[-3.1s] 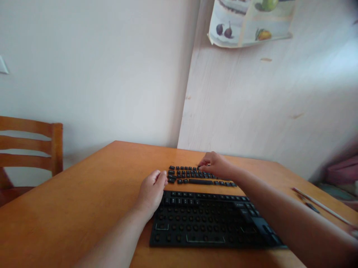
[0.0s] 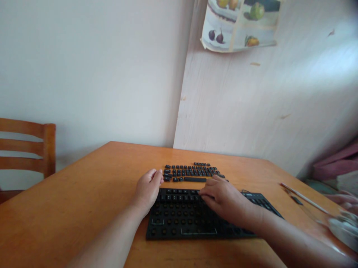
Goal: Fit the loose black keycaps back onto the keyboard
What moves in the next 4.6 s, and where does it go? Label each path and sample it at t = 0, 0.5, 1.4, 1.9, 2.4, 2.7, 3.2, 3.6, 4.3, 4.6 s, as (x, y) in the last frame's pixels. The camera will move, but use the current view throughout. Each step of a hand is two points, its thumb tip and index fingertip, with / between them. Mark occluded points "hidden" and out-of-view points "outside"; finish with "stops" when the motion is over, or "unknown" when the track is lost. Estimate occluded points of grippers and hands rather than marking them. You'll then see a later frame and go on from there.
small black keycap: (195, 164) (195, 164) (195, 164) (195, 160) (203, 191) (203, 197) stops
right hand: (205, 195)/(204, 202) (201, 163)/(200, 164) (197, 165)/(196, 164) (197, 162)/(197, 163) (205, 193)/(204, 193) (205, 200)/(204, 200) (205, 201)/(205, 203) (204, 201)/(209, 205) (205, 199)/(209, 205) (210, 199)/(210, 206)

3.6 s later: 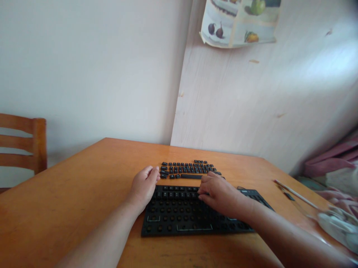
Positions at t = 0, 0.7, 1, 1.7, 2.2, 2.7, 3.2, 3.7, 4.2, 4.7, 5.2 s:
small black keycap: (195, 161) (195, 161) (195, 161) (195, 161) (195, 161) (195, 161) (195, 161) (196, 158) (203, 184) (204, 194) (204, 194)
right hand: (200, 197)/(205, 202) (201, 196)/(205, 202) (207, 196)/(206, 202) (206, 199)/(209, 208) (207, 175)/(206, 181) (200, 160)/(199, 160) (197, 162)/(196, 161) (197, 160)/(196, 159) (206, 186)/(204, 185) (207, 197)/(206, 197) (207, 198)/(206, 198)

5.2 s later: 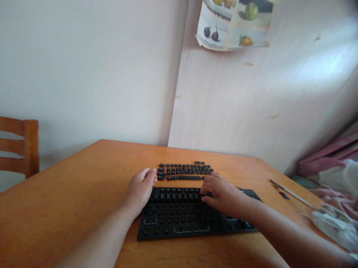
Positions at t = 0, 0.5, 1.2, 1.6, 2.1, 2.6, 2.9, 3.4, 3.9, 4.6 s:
small black keycap: (196, 162) (196, 162) (196, 162) (196, 162) (196, 162) (196, 162) (196, 162) (195, 162) (195, 162) (201, 171)
right hand: (204, 200)/(204, 199) (204, 200)/(207, 201) (209, 199)/(210, 206) (208, 199)/(209, 207) (208, 170)/(207, 174) (199, 162)/(198, 161) (197, 163)/(196, 161) (197, 163)/(196, 162) (196, 163)/(196, 163) (201, 173)/(202, 173)

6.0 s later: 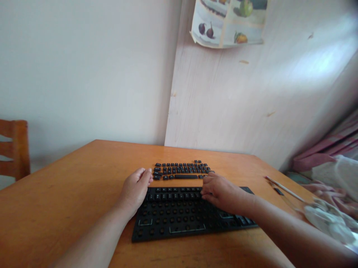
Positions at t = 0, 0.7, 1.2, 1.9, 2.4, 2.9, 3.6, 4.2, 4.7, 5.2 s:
left hand: (152, 170)/(152, 180) (152, 170)/(152, 179) (151, 169)/(149, 176) (151, 169)/(148, 176) (170, 171)/(163, 176) (199, 187)/(194, 184) (198, 192)/(195, 186) (197, 166)/(193, 165) (192, 160)/(192, 159) (193, 162)/(192, 162)
right hand: (204, 197)/(209, 202) (212, 195)/(210, 200) (254, 171)/(251, 177) (248, 176)/(249, 185) (246, 177)/(244, 183) (246, 177)/(243, 183) (246, 178)/(243, 184) (246, 177)/(244, 185) stops

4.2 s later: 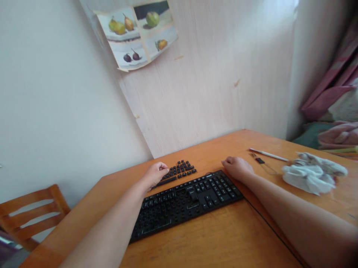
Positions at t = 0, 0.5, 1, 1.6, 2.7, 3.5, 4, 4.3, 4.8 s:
small black keycap: (179, 162) (179, 162) (179, 162) (175, 157) (176, 189) (177, 191) stops
left hand: (169, 171)/(168, 170) (176, 164)/(176, 163) (180, 164)/(179, 164) (176, 159)/(176, 161) (177, 193)/(177, 192) (178, 194)/(179, 193) (179, 194)/(181, 195) stops

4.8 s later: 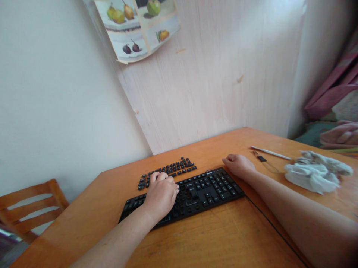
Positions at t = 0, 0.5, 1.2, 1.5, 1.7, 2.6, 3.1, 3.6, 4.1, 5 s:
small black keycap: (182, 158) (182, 158) (182, 158) (182, 158) (182, 158) (182, 158) (182, 158) (182, 158) (178, 154) (182, 186)
left hand: (179, 190)/(178, 194) (180, 190)/(179, 198) (169, 191)/(179, 192) (169, 190)/(178, 192) (170, 190)/(178, 192) (172, 162)/(174, 161) (180, 158)/(180, 157) (181, 158)/(182, 158) (178, 155)/(177, 156) (181, 189)/(182, 188)

